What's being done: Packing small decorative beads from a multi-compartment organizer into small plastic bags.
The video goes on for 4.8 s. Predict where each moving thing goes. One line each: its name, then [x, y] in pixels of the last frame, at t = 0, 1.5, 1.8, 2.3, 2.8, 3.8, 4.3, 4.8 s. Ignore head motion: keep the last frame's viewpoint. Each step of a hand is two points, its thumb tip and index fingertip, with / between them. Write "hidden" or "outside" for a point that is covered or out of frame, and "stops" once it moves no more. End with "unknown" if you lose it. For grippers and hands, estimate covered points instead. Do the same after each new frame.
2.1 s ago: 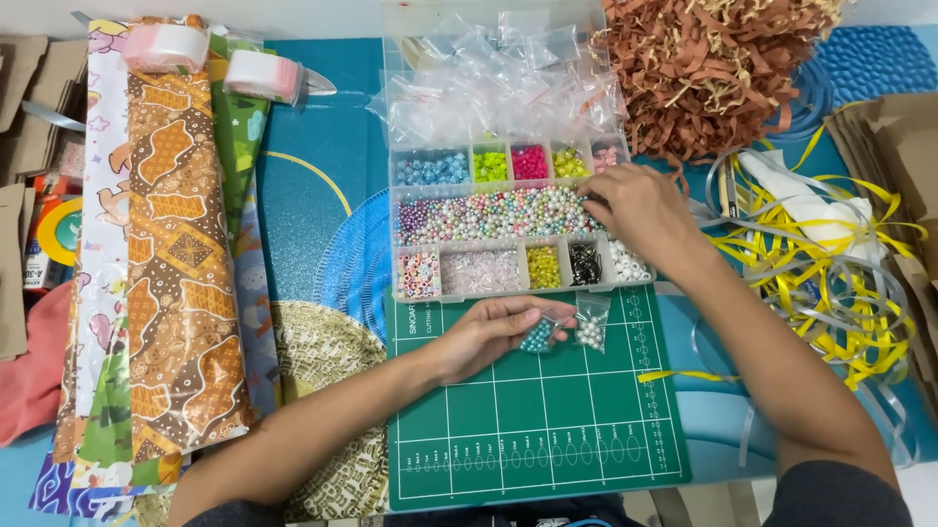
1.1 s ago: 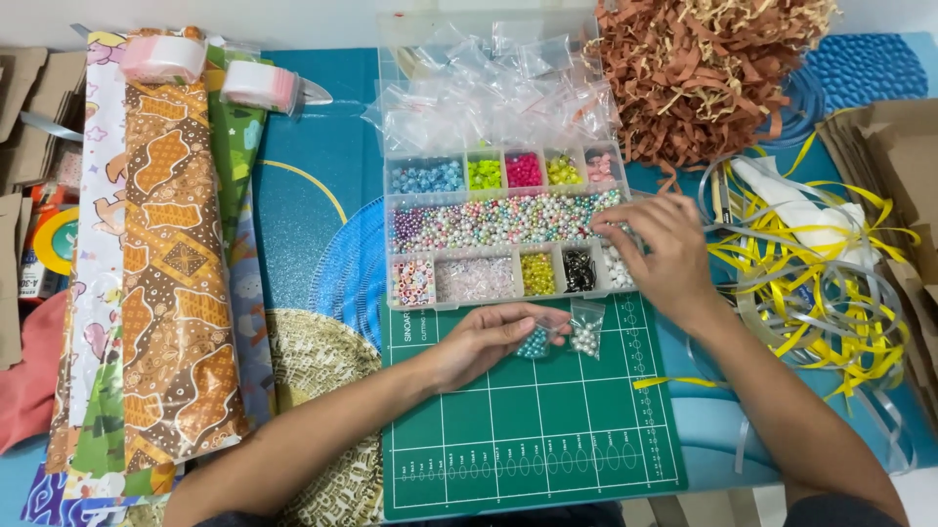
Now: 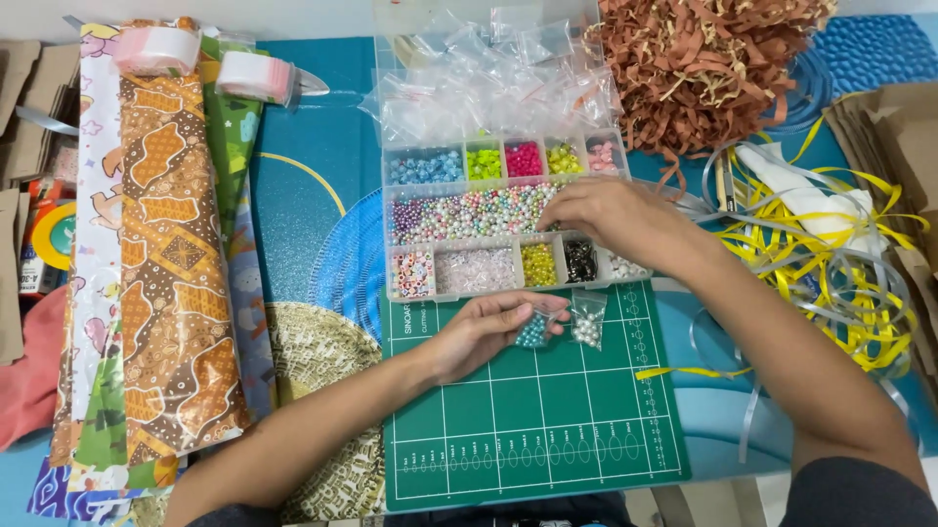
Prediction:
left hand: [531, 304]/[563, 302] [531, 303]/[563, 302] [531, 303]/[563, 301] [531, 304]/[563, 303] [533, 308]/[559, 301] [556, 352]/[565, 301] [514, 311]/[521, 288] [554, 348]/[540, 281]
right hand: [565, 225]/[546, 228] [589, 192]/[584, 183] [601, 188]/[590, 164] [597, 185]/[595, 179] [566, 299]/[549, 279] [561, 314]/[563, 308] [551, 326]/[559, 324] [565, 320]/[561, 313]

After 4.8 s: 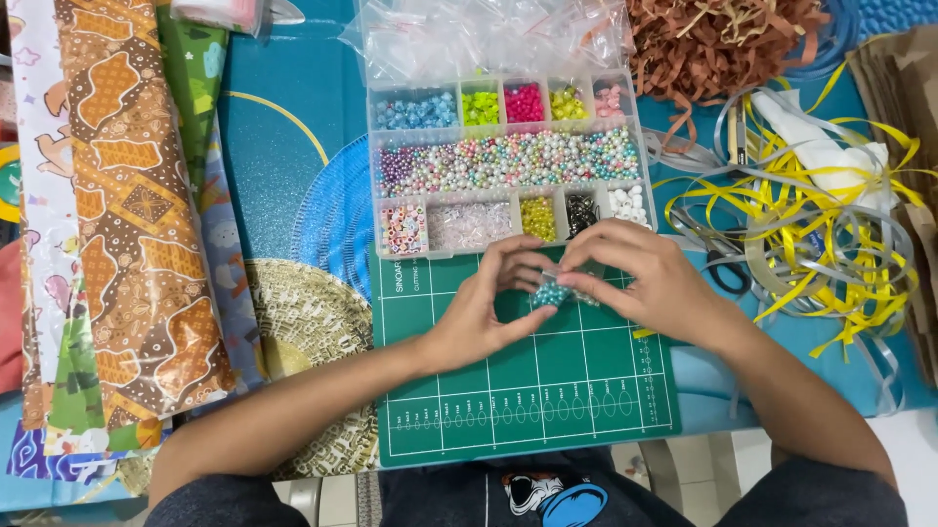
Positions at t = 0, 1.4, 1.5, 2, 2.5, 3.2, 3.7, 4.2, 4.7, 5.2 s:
small plastic bag for yellow beads: hidden hidden hidden hidden [506, 41] [527, 267] [538, 287] [527, 293] [526, 285] [527, 282]
left hand: [554, 309]/[540, 239] [536, 315]/[560, 302] [536, 314]/[559, 301] [527, 291]/[544, 270] [525, 290]/[545, 272] [545, 283]/[546, 232] [552, 318]/[553, 248] [543, 307]/[551, 250] [521, 255]/[547, 276] [523, 257]/[555, 277]
right hand: [566, 280]/[562, 272] [518, 68]/[509, 46] [517, 68]/[508, 45] [517, 47]/[517, 28] [521, 50]/[509, 39] [541, 290]/[542, 288] [564, 332]/[555, 292] [531, 311]/[532, 286] [542, 268]/[543, 267] [537, 277]/[538, 277]

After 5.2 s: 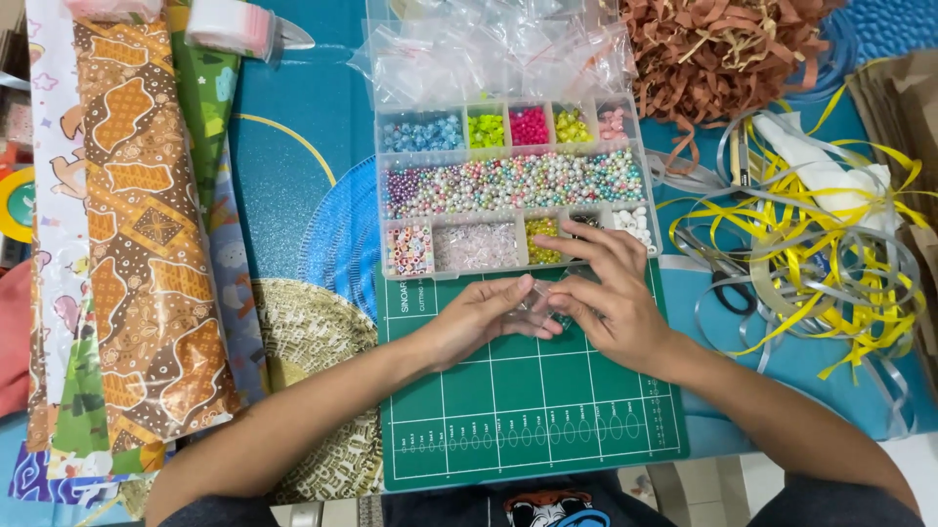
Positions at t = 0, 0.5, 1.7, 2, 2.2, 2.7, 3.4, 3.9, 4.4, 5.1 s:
right hand: [543, 300]/[544, 299] [538, 298]/[542, 297] [626, 108]/[617, 128] [592, 255]/[575, 257] [562, 311]/[550, 295] [557, 301]/[550, 295] [581, 114]/[565, 106] [599, 139]/[557, 125] [550, 139]/[555, 135] [575, 132]/[559, 140]

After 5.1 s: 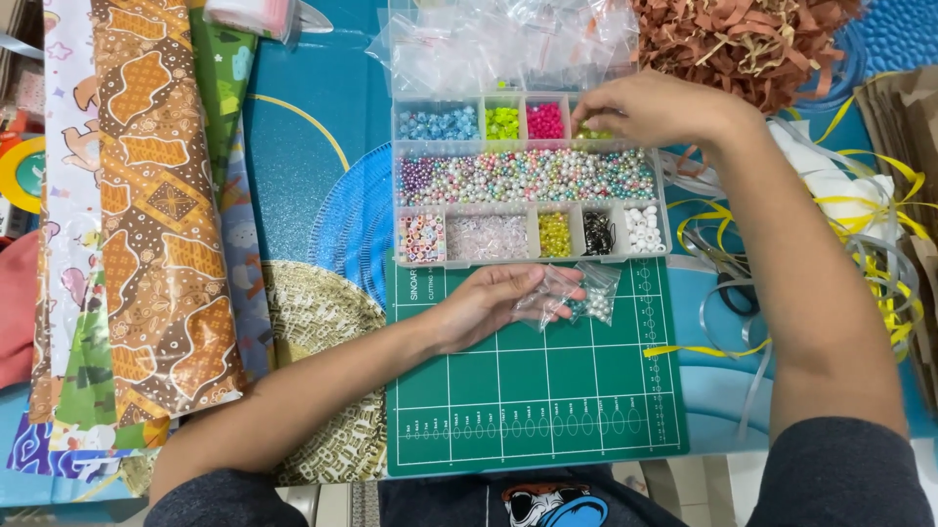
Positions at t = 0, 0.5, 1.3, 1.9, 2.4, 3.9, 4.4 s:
right hand: [592, 128]/[575, 136] [599, 145]/[578, 138] [597, 119]/[584, 106] [576, 275]/[568, 260] [570, 274]/[561, 263] [564, 268]/[531, 257] [612, 121]/[598, 115]

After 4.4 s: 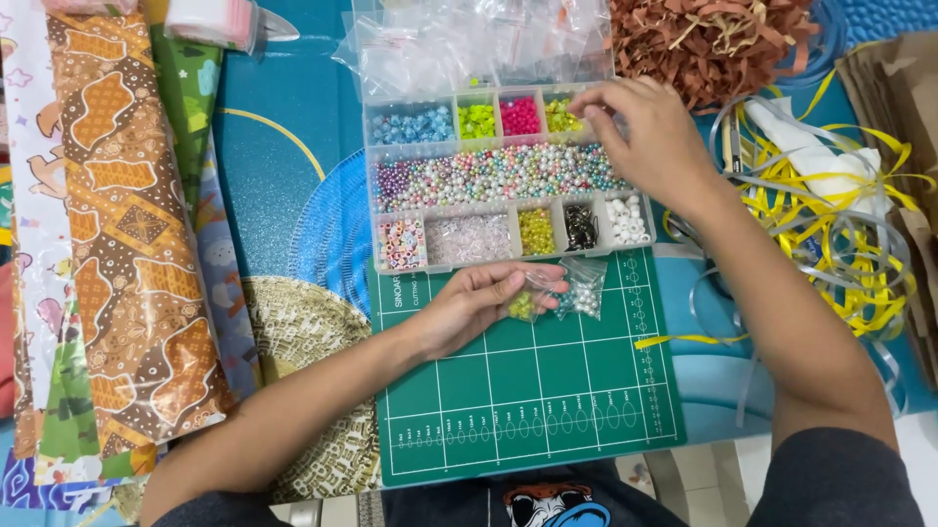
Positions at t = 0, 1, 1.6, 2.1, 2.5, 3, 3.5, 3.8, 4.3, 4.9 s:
pinch of yellow beads: hidden hidden [556, 99] [544, 229] [541, 267] [545, 265] [546, 266] [551, 262] [542, 270] hidden
right hand: [587, 113]/[573, 108] [545, 131]/[542, 105] [555, 101]/[553, 97] [549, 237]/[538, 219] [543, 272]/[536, 255] [546, 272]/[543, 256] [549, 271]/[543, 255] [556, 266]/[554, 248] [551, 264]/[545, 257] [564, 279]/[565, 269]

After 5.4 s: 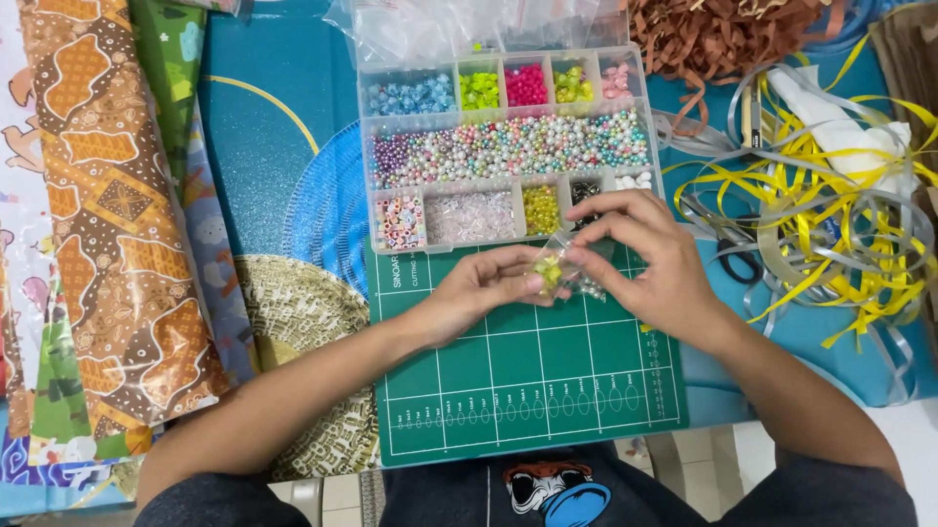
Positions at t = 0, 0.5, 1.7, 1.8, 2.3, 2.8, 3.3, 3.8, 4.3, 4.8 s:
small plastic bag for yellow beads: [551, 269] [547, 269] [553, 271] [559, 277] [586, 284] [583, 297] stops
small empty clear plastic bag: hidden hidden hidden hidden hidden hidden outside [536, 146] [559, 261] [537, 298]
left hand: [543, 283]/[564, 256] [550, 297]/[567, 271] [556, 308]/[566, 277] [558, 314]/[567, 284] [546, 297]/[552, 268] [543, 294]/[552, 271] [540, 294]/[549, 276] [541, 307]/[544, 265] [536, 276]/[534, 266] [544, 279]/[551, 290]
right hand: [570, 253]/[575, 253] [566, 249]/[572, 246] [573, 247]/[574, 242] [578, 256]/[583, 232] [603, 263]/[597, 236] [581, 116]/[576, 106] [487, 41]/outside [545, 171]/[535, 122] [571, 294]/[595, 233] [559, 306]/[556, 286]

